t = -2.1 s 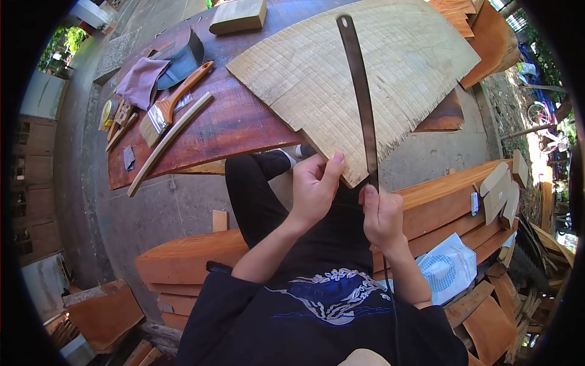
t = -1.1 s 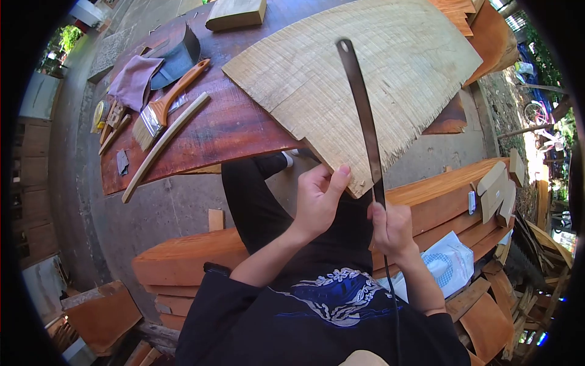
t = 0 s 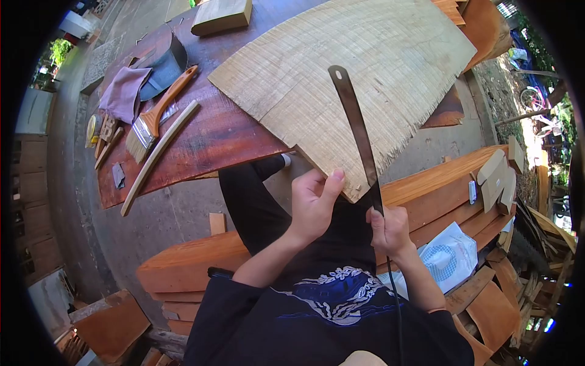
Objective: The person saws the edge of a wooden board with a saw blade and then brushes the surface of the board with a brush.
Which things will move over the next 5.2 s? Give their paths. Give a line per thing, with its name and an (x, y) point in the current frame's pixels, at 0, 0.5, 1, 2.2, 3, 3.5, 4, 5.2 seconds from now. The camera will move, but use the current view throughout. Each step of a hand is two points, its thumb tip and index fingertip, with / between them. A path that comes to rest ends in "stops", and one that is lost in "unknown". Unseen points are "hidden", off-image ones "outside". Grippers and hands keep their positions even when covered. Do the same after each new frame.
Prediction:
dark metal saw blade: (358, 131) (350, 117) (333, 109) (344, 117) (326, 114) (341, 113) (345, 132) (342, 118)
large pale wooden board: (346, 82) (346, 88) (343, 89) (344, 87) (344, 64) (349, 69) (354, 73) (348, 84)
left hand: (339, 172)/(349, 170) (334, 176)/(347, 179) (332, 176)/(343, 175) (331, 172)/(343, 173) (318, 165)/(331, 166) (332, 176)/(343, 174) (334, 175)/(345, 176) (339, 177)/(349, 174)
right hand: (368, 206)/(372, 215) (363, 203)/(370, 214) (361, 198)/(367, 207) (364, 209)/(368, 216) (351, 198)/(355, 208) (362, 200)/(363, 208) (371, 206)/(375, 216) (368, 206)/(372, 215)

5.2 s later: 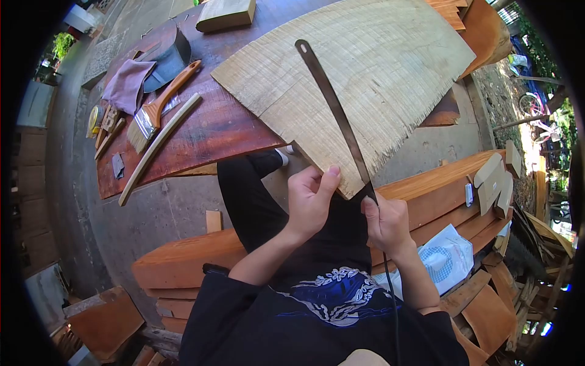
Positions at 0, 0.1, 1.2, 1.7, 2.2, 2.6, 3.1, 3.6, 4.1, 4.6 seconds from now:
dark metal saw blade: (340, 114) (353, 148) (349, 121) (384, 166) (425, 138) (418, 119) (387, 97) (365, 97) (366, 103) (373, 100)
large pale wooden board: (346, 81) (346, 78) (342, 86) (341, 89) (342, 76) (350, 70) (347, 69) (339, 71) (335, 74) (327, 72)
left hand: (336, 170)/(346, 168) (331, 168)/(341, 166) (330, 172)/(344, 174) (330, 175)/(339, 175) (294, 163)/(309, 162) (301, 176)/(315, 167) (293, 168)/(303, 158) (297, 155)/(317, 155) (294, 154)/(313, 159) (295, 153)/(315, 164)
right hand: (363, 200)/(368, 210) (364, 212)/(370, 220) (360, 208)/(367, 217) (381, 220)/(381, 226) (400, 201)/(387, 206) (399, 187)/(385, 192) (390, 175)/(375, 185) (376, 176)/(365, 190) (377, 181)/(367, 201) (374, 179)/(359, 201)

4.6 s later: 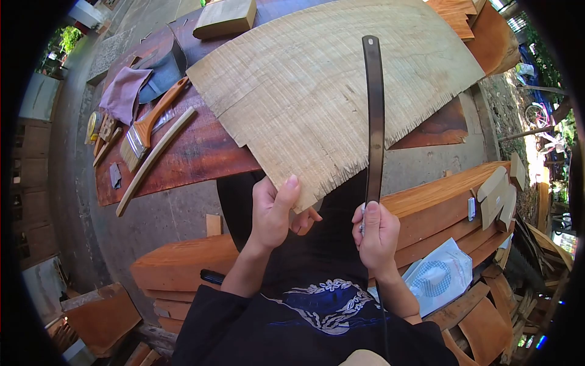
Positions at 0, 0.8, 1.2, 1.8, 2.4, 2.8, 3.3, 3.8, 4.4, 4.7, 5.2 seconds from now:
dark metal saw blade: (377, 119) (422, 124) (399, 116) (461, 134) (457, 144) (482, 151) (455, 131) (435, 112) (435, 98) (436, 116) (440, 91)
large pale wooden board: (329, 88) (334, 84) (331, 91) (355, 89) (372, 87) (371, 89) (374, 96) (362, 96) (357, 97) (352, 98) (350, 101)
left hand: (290, 177)/(312, 187) (284, 180)/(303, 189) (266, 191)/(287, 207) (381, 251)/(389, 231) (291, 184)/(325, 170) (276, 191)/(304, 183) (237, 194)/(263, 171) (401, 150)/(408, 156) (397, 146)/(407, 158) (397, 150)/(406, 164) (398, 151)/(407, 165)
right hand: (373, 205)/(356, 224) (402, 203)/(386, 216) (386, 204)/(374, 211) (423, 198)/(406, 200) (423, 202)/(407, 206) (443, 201)/(427, 199) (427, 195)/(414, 198) (418, 183)/(412, 185) (420, 172)/(415, 175) (414, 184)/(409, 187) (421, 165)/(414, 168)

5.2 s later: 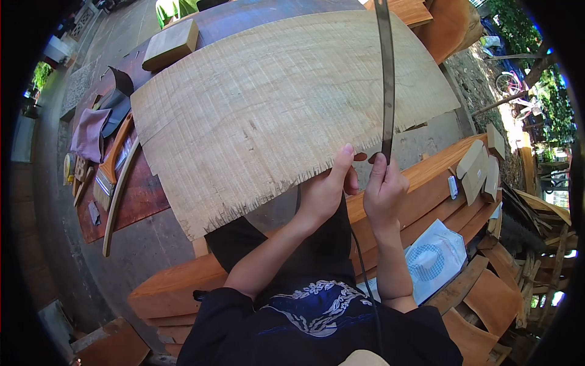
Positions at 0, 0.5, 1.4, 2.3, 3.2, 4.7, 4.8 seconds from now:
dark metal saw blade: (388, 78) (395, 118) (387, 85) (391, 120) (381, 107) (369, 119) (373, 108)
large pale wooden board: (287, 108) (280, 107) (279, 115) (277, 119) (284, 128) (294, 121) (300, 122)
left hand: (348, 148)/(363, 160) (349, 146)/(363, 163) (349, 157)/(362, 172) (348, 160)/(359, 173) (344, 162)/(346, 195) (346, 177)/(353, 198) (347, 174)/(356, 188)
right hand: (379, 157)/(373, 161) (370, 185)/(366, 187) (379, 172)/(373, 174) (378, 188)/(373, 192) (383, 188)/(379, 196) (385, 194)/(387, 206) (385, 188)/(386, 198)

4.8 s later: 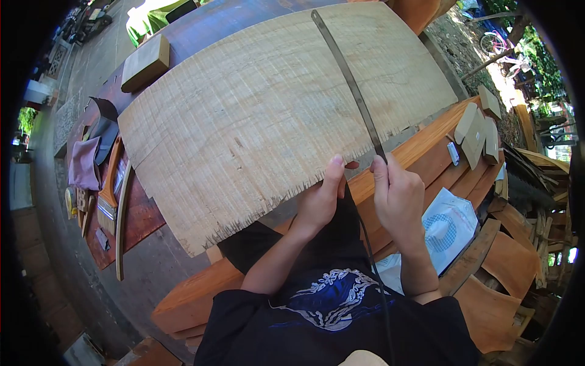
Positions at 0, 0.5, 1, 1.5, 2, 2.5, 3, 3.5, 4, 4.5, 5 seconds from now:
dark metal saw blade: (354, 85) (365, 96) (372, 90) (354, 91) (357, 94) (355, 92) (347, 85) (362, 102) (365, 92) (358, 85) (363, 90)
large pale wooden board: (280, 112) (276, 115) (279, 112) (275, 114) (262, 121) (262, 124) (263, 125) (262, 125) (266, 127) (271, 127) (276, 126)
left hand: (338, 156)/(351, 168) (337, 157)/(348, 175) (335, 148)/(346, 165) (334, 142)/(347, 159) (334, 145)/(348, 161) (336, 149)/(344, 175) (336, 151)/(347, 175) stops
right hand: (380, 163)/(383, 174) (378, 176)/(376, 182) (370, 171)/(366, 178) (380, 164)/(381, 173) (381, 166)/(383, 178) (382, 167)/(383, 179) (378, 155)/(378, 167) (383, 175)/(381, 184) (378, 171)/(372, 179) (376, 160)/(373, 173) (377, 167)/(370, 183)

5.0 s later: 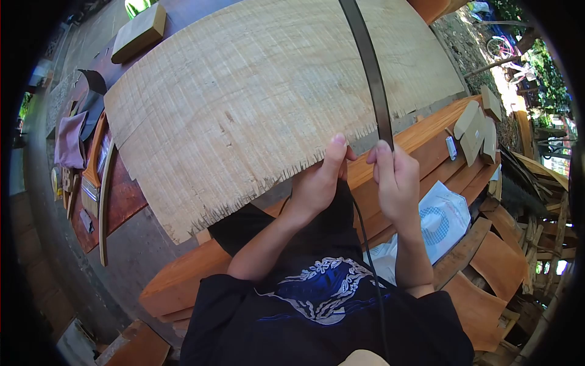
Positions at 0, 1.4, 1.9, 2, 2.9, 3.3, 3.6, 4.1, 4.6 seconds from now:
dark metal saw blade: (372, 70) (402, 73) (381, 71) (380, 72) (377, 56) (386, 73) (379, 66) (376, 77) (376, 71)
left hand: (338, 134)/(351, 159) (334, 129)/(347, 152) (335, 131)/(348, 155) (337, 131)/(351, 156) (339, 134)/(352, 149) (338, 136)/(354, 152) (336, 134)/(352, 147) (334, 132)/(351, 141) (335, 141)/(348, 148)
right hand: (382, 151)/(372, 168) (398, 158)/(384, 172) (384, 156)/(376, 168) (384, 158)/(376, 168) (379, 141)/(375, 144) (377, 154)/(373, 157) (378, 144)/(375, 149) (380, 161)/(378, 170) (377, 153)/(375, 157)

